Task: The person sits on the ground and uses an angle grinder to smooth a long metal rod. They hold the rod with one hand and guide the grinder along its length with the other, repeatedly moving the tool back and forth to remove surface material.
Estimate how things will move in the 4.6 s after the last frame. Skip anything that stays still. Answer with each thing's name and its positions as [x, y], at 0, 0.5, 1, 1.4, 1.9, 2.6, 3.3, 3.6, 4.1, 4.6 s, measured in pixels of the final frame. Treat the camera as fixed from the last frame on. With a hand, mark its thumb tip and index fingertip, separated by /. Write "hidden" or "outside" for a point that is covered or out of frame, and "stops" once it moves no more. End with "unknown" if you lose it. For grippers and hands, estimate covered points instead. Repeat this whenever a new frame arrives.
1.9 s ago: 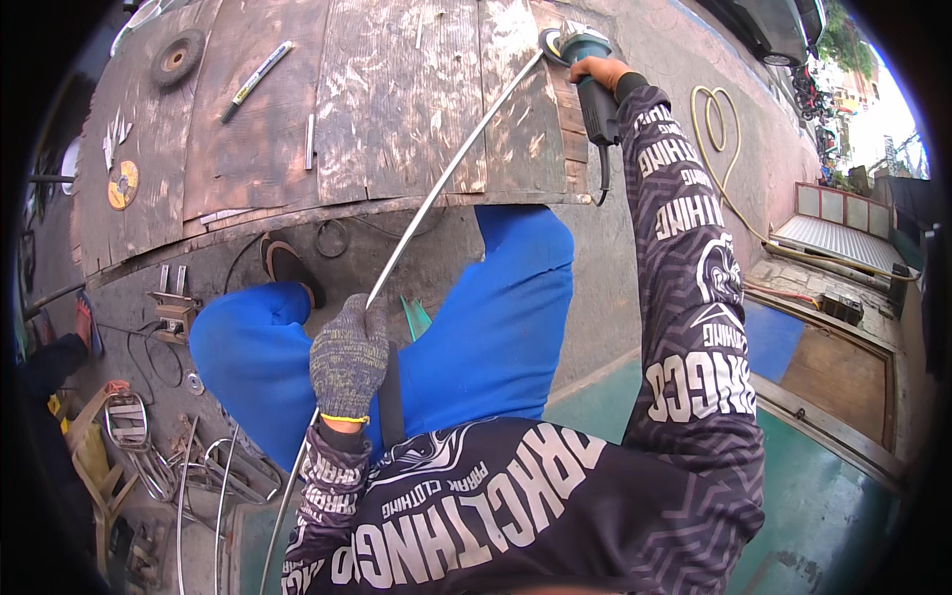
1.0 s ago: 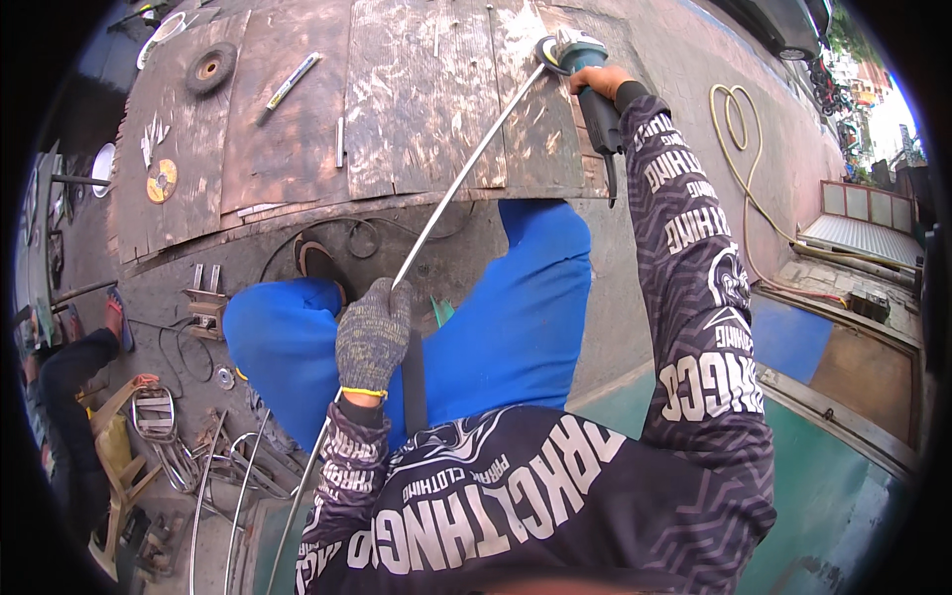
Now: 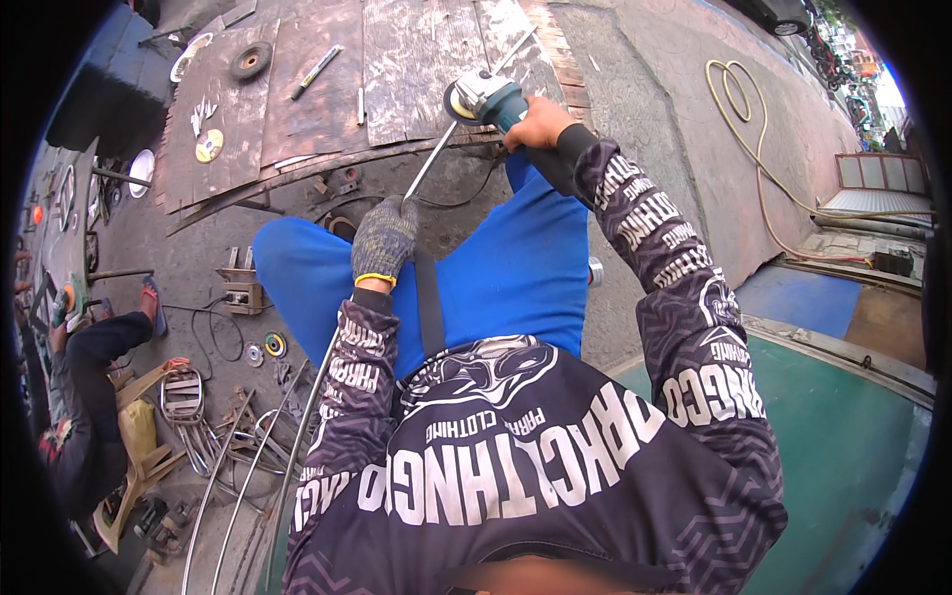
teal and black angle grinder: [521, 123] [499, 142] [514, 136] [542, 123] [565, 80] [599, 48] [590, 41] [598, 45] [575, 76] [537, 104]
long silver metal rod: [411, 193] [410, 189] [410, 185] [413, 196] [414, 205] [417, 218] [418, 220] [418, 214] [419, 216] [419, 201]
right hand: [511, 145]/[525, 118] [494, 169]/[502, 137] [507, 162]/[517, 134] [524, 141]/[543, 118] [546, 86]/[565, 85] [573, 42]/[584, 44] [568, 33]/[578, 38] [576, 40]/[587, 44] [557, 83]/[572, 82] [517, 117]/[540, 110]

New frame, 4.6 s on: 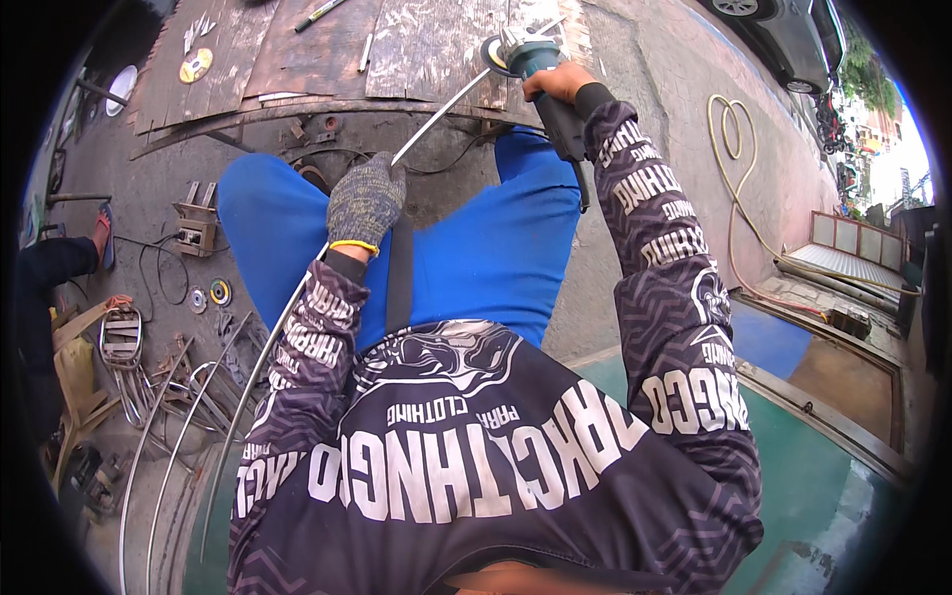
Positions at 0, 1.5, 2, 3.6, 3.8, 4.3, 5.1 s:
teal and black angle grinder: [546, 85] [569, 82] [614, 55] [513, 124] [506, 132] [514, 133] [560, 111]
long silver metal rod: [399, 156] [399, 168] [397, 195] [382, 163] [381, 163] [384, 164] [385, 176]
left hand: [400, 168]/[384, 168] [399, 180]/[385, 173] [401, 204]/[388, 195] [392, 168]/[380, 168] [391, 165]/[380, 164] [393, 167]/[380, 165] [395, 179]/[381, 177]
right hand: [522, 93]/[546, 92] [546, 87]/[564, 82] [592, 51]/[603, 56] [496, 132]/[517, 113] [486, 148]/[507, 123] [493, 145]/[518, 118] [537, 114]/[553, 103]

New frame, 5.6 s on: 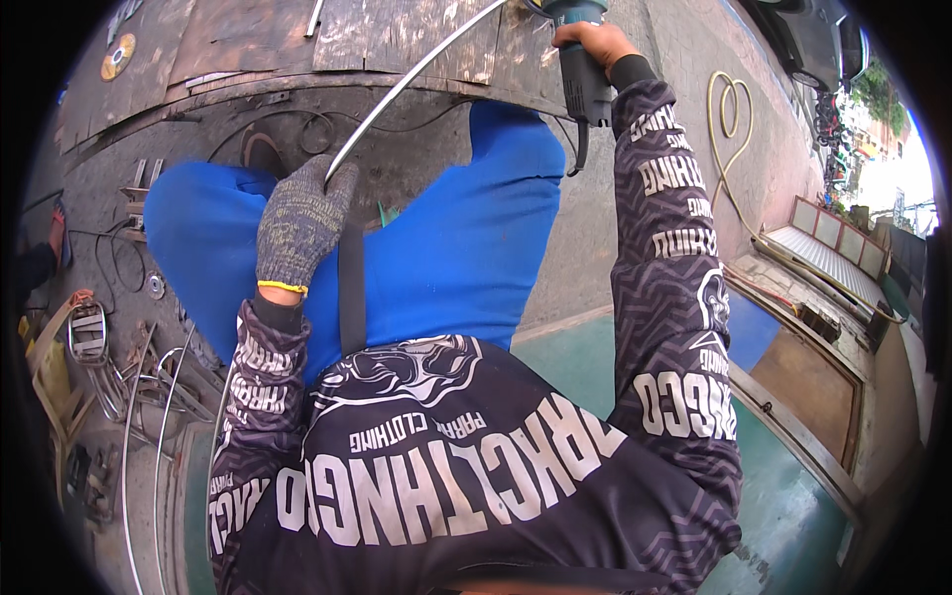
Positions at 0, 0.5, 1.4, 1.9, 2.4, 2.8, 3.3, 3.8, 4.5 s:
teal and black angle grinder: [579, 48] [616, 35] [565, 32] [489, 61] [455, 92] [502, 70] [571, 32] [598, 4] outside
long silver metal rod: [335, 167] [346, 192] [340, 169] [335, 138] [338, 127] [339, 134] [341, 170] stops
left hand: [350, 170]/[334, 170] [354, 200]/[345, 202] [351, 174]/[336, 178] [345, 140]/[330, 141] [349, 131]/[335, 130] [347, 140]/[331, 139] [350, 174]/[336, 175] [356, 172]/[348, 176] [353, 190]/[348, 177]
right hand: [556, 37]/[570, 41] [594, 17]/[598, 24] [538, 25]/[552, 29] [463, 68]/[491, 62] [432, 109]/[455, 92] [476, 80]/[504, 72] [544, 28]/[561, 32] outside outside

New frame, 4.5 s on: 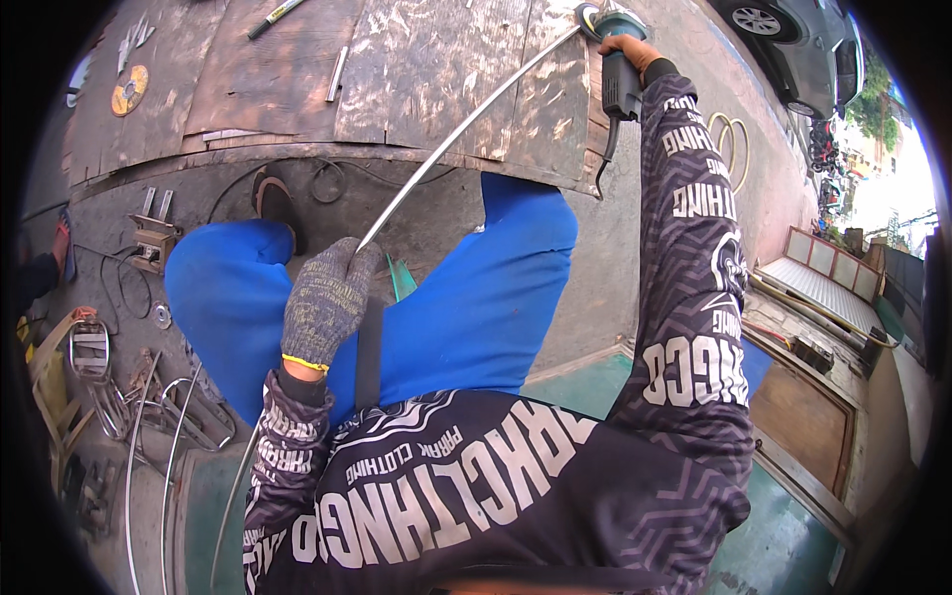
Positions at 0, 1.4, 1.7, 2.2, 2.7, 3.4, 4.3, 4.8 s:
teal and black angle grinder: [619, 57] [523, 109] [506, 120] [476, 138] [463, 156] [505, 130] [592, 95] [625, 75]
long silver metal rod: [364, 242] [356, 191] [355, 184] [350, 183] [356, 179] [358, 176] [355, 234] [357, 255]
left hand: [370, 266]/[365, 249] [361, 199]/[348, 193] [363, 198]/[349, 188] [367, 192]/[349, 186] [365, 189]/[352, 187] [361, 195]/[352, 186] [357, 256]/[352, 244] [359, 270]/[355, 262]
right hand: [591, 46]/[596, 53] [496, 116]/[517, 107] [481, 131]/[504, 121] [451, 156]/[483, 139] [442, 175]/[465, 160] [476, 139]/[502, 129] [566, 90]/[580, 92] [605, 61]/[611, 69]

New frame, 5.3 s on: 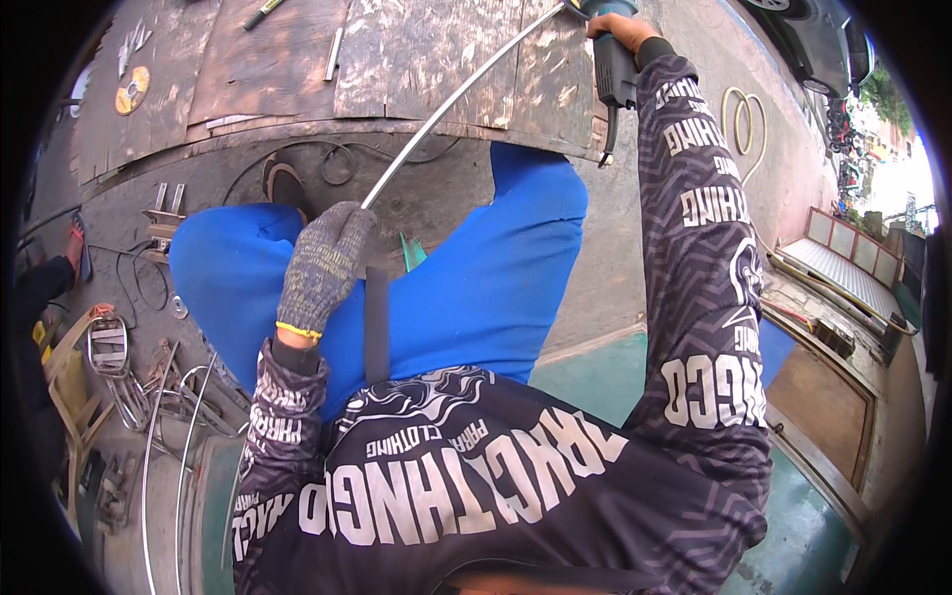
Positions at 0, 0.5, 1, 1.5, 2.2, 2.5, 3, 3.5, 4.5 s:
teal and black angle grinder: [610, 42] [537, 76] [485, 116] [497, 117] [597, 57] [623, 34] [617, 24] [576, 59] [472, 119]
long silver metal rod: [367, 202] [350, 180] [353, 165] [352, 168] [366, 192] [372, 194] [372, 193] [369, 186] [359, 157]
left hand: [360, 232]/[366, 216] [367, 181]/[353, 173] [372, 170]/[355, 162] [371, 169]/[353, 162] [367, 204]/[359, 203] [373, 209]/[369, 210] [371, 205]/[369, 205] [370, 199]/[358, 193] [355, 178]/[346, 166]
right hand: [588, 31]/[599, 38] [512, 83]/[537, 76] [462, 137]/[490, 113] [476, 132]/[502, 115] [572, 55]/[590, 60] [599, 22]/[611, 31] [594, 15]/[605, 22] [553, 65]/[568, 65] [457, 152]/[473, 115]

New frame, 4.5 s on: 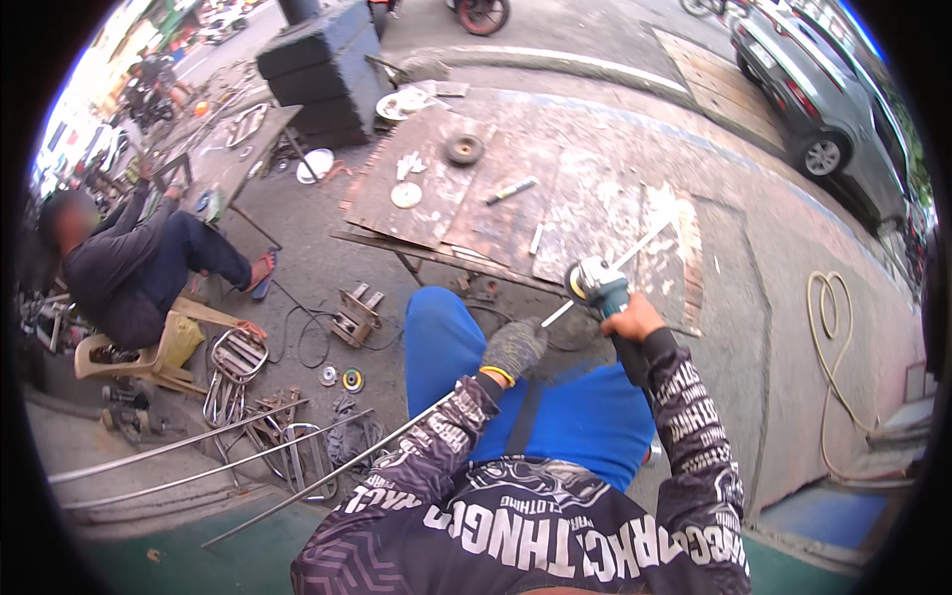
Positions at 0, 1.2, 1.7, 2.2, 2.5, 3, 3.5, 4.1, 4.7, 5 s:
teal and black angle grinder: [616, 312] [688, 242] [697, 229] [700, 231] [696, 229] [678, 259] [640, 292] [616, 308] [656, 286] [682, 269]
right hand: [605, 331]/[617, 311] [677, 246]/[690, 248] [685, 226]/[693, 233] [688, 225]/[694, 232] [684, 228]/[692, 233] [664, 264]/[675, 264] [625, 299]/[645, 294] [605, 322]/[623, 310] [639, 290]/[658, 291] [665, 269]/[676, 273]

